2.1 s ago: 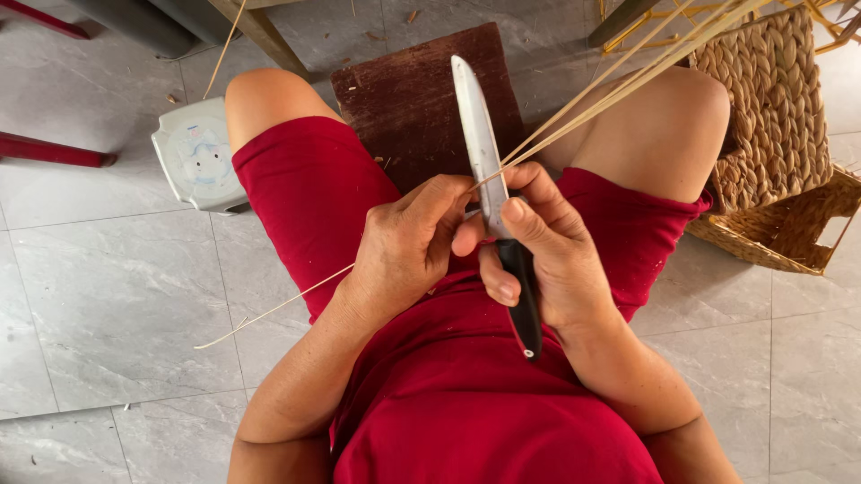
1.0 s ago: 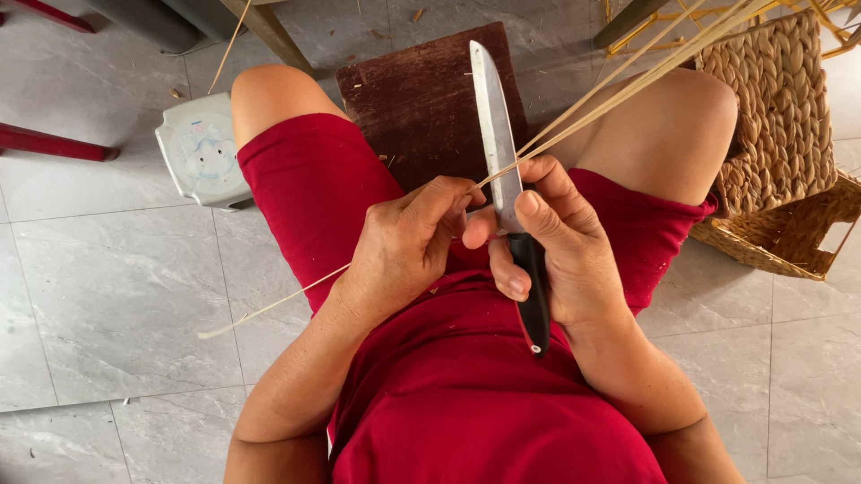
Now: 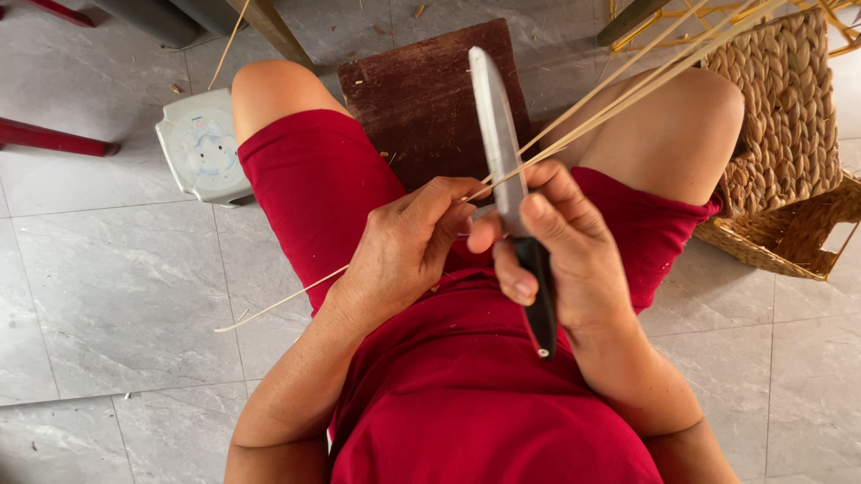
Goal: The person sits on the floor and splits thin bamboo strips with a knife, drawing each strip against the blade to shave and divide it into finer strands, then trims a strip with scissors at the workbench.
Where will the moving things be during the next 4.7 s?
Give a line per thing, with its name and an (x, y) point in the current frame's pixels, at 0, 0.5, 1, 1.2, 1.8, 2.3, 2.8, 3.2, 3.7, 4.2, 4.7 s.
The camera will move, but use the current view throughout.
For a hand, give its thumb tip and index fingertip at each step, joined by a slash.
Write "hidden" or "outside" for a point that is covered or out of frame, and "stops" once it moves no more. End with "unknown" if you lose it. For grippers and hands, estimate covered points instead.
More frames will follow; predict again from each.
black-handled knife: (513, 212) (502, 217) (500, 214) (512, 209) (509, 211) (507, 214) (512, 210) (495, 216) (498, 212) (512, 205) (514, 204)
right hand: (543, 193)/(517, 181) (528, 200)/(507, 185) (525, 194)/(505, 183) (541, 189)/(518, 176) (538, 195)/(514, 179) (533, 197)/(514, 184) (536, 193)/(519, 182) (518, 198)/(501, 186) (521, 199)/(502, 184) (535, 195)/(519, 180) (542, 189)/(512, 178)

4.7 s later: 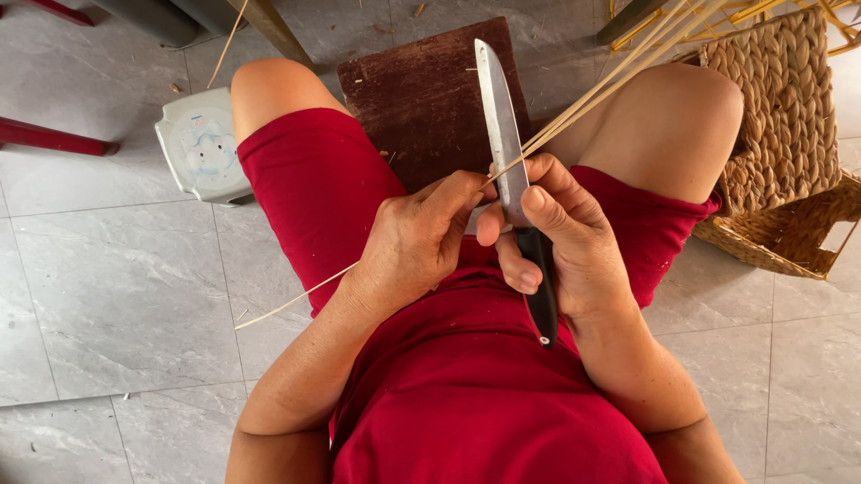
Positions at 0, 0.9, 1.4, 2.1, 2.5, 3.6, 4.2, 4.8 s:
black-handled knife: (514, 202) (514, 208) (511, 223) (505, 208) (514, 203) (500, 208) (495, 217) (495, 219)
thin bamboo strips: (530, 149) (534, 158) (527, 150) (533, 148) (534, 150) (530, 162) (533, 170) (536, 174)
left hand: (467, 206)/(481, 191) (467, 208)/(488, 181) (466, 191)/(474, 181) (455, 209)/(468, 196) (453, 211)/(469, 193) (453, 205)/(468, 191) (468, 200)/(475, 191) (462, 209)/(466, 202)
right hand: (542, 187)/(511, 176) (541, 194)/(515, 183) (536, 214)/(495, 176) (526, 197)/(500, 186) (537, 189)/(519, 171) (520, 199)/(500, 192) (512, 206)/(492, 191) (517, 211)/(494, 197)

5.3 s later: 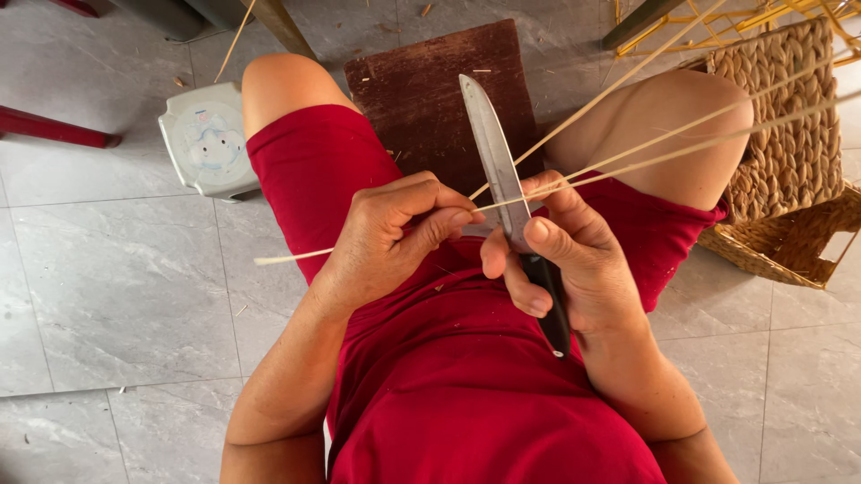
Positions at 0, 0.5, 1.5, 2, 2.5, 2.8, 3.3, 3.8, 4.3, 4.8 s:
black-handled knife: (515, 222) (512, 224) (512, 226) (508, 225) (504, 232) (493, 229) (491, 229) (488, 231) (490, 228) (495, 226)
thin bamboo strips: (549, 188) (550, 194) (549, 200) (546, 205) (546, 214) (546, 210) stops
right hand: (541, 222)/(517, 199) (538, 223)/(515, 201) (533, 227)/(509, 206) (535, 228)/(509, 206) (527, 235)/(505, 217) (513, 229)/(494, 214) (510, 228)/(493, 215) (508, 229)/(488, 216) (512, 228)/(493, 211) (515, 222)/(498, 208)

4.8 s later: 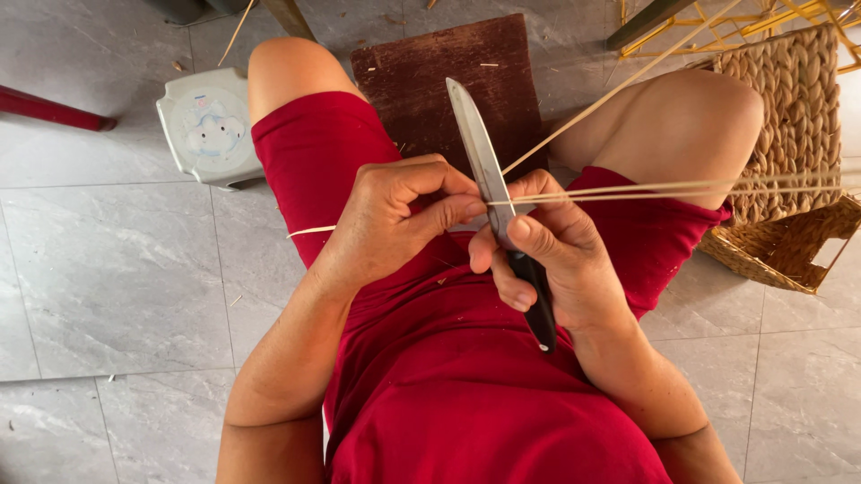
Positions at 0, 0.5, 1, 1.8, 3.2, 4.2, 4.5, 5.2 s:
black-handled knife: (502, 219) (505, 220) (505, 221) (517, 222) (513, 218) (487, 223) (487, 235) (447, 270)
thin bamboo strips: (554, 198) (556, 203) (558, 206) (562, 212) (562, 204) (561, 219) (568, 222) (530, 256)
left hand: (480, 201)/(481, 196) (482, 201)/(481, 197) (481, 205)/(483, 199) (470, 207)/(467, 203) (460, 207)/(460, 203) (489, 220)/(504, 171) (500, 214)/(504, 199) (439, 252)/(436, 238)
right hand: (523, 216)/(505, 201) (527, 219)/(511, 203) (524, 220)/(508, 204) (542, 223)/(521, 208) (538, 213)/(517, 195) (499, 208)/(471, 197) (504, 209)/(476, 194) (432, 244)/(414, 218)

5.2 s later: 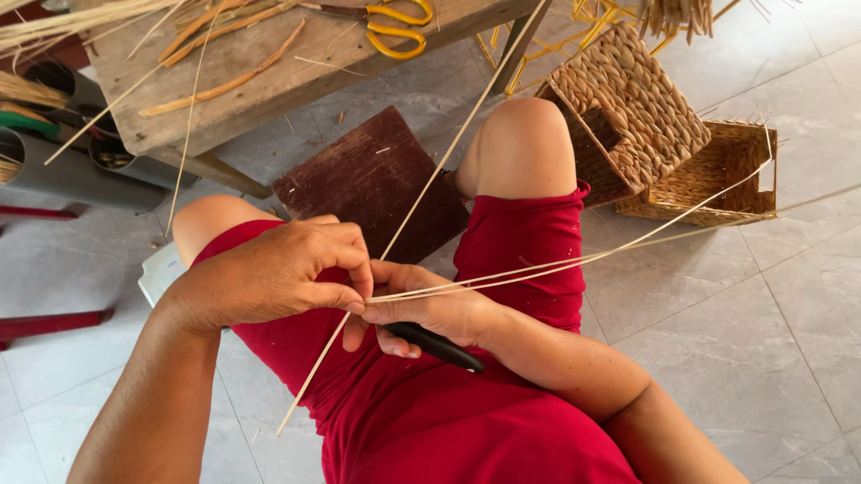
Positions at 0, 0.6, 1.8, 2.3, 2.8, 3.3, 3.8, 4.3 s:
black-handled knife: (390, 325) (376, 332) (557, 209) (531, 184) (515, 186) (392, 356) (372, 289) (414, 338)
thin bamboo strips: (451, 286) (408, 213) (444, 208) (474, 182) (451, 158) (410, 228) (385, 258) (380, 261)
left hand: (365, 313)/(362, 303) (367, 272)/(361, 271) (245, 372)/(247, 373) unknown
right hand: (365, 309)/(348, 293) (349, 320)/(334, 320) (555, 183)/(528, 186) (514, 151)/(498, 168) (503, 150)/(496, 127) (385, 369)/(337, 321) (360, 293)/(326, 261) (423, 351)/(368, 273)

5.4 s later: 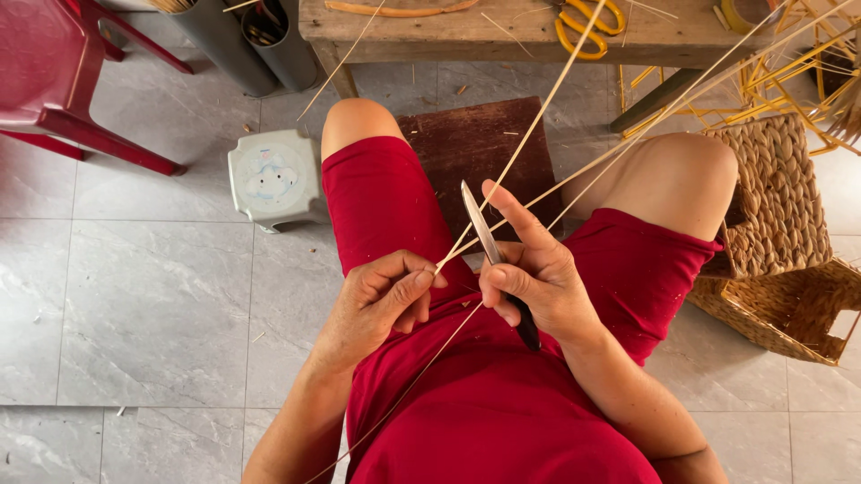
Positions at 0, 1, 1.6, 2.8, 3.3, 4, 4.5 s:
black-handled knife: (498, 265) (482, 260) (507, 236) (462, 260) (520, 231) (507, 255) (513, 260)
thin bamboo strips: (511, 215) (528, 203) (529, 199) (526, 192) (532, 184) (547, 194) (545, 198)
left hand: (424, 271)/(438, 286) (401, 292)/(407, 293) (263, 346)/(269, 340) (318, 328)/(336, 318) (217, 328)/(220, 314) (474, 245)/(483, 240) (471, 246)/(482, 239)
right hand: (494, 272)/(492, 188) (472, 270)/(470, 234) (492, 235)/(493, 203) (440, 261)/(430, 225) (507, 230)/(506, 185) (493, 271)/(503, 212) (496, 266)/(536, 220)

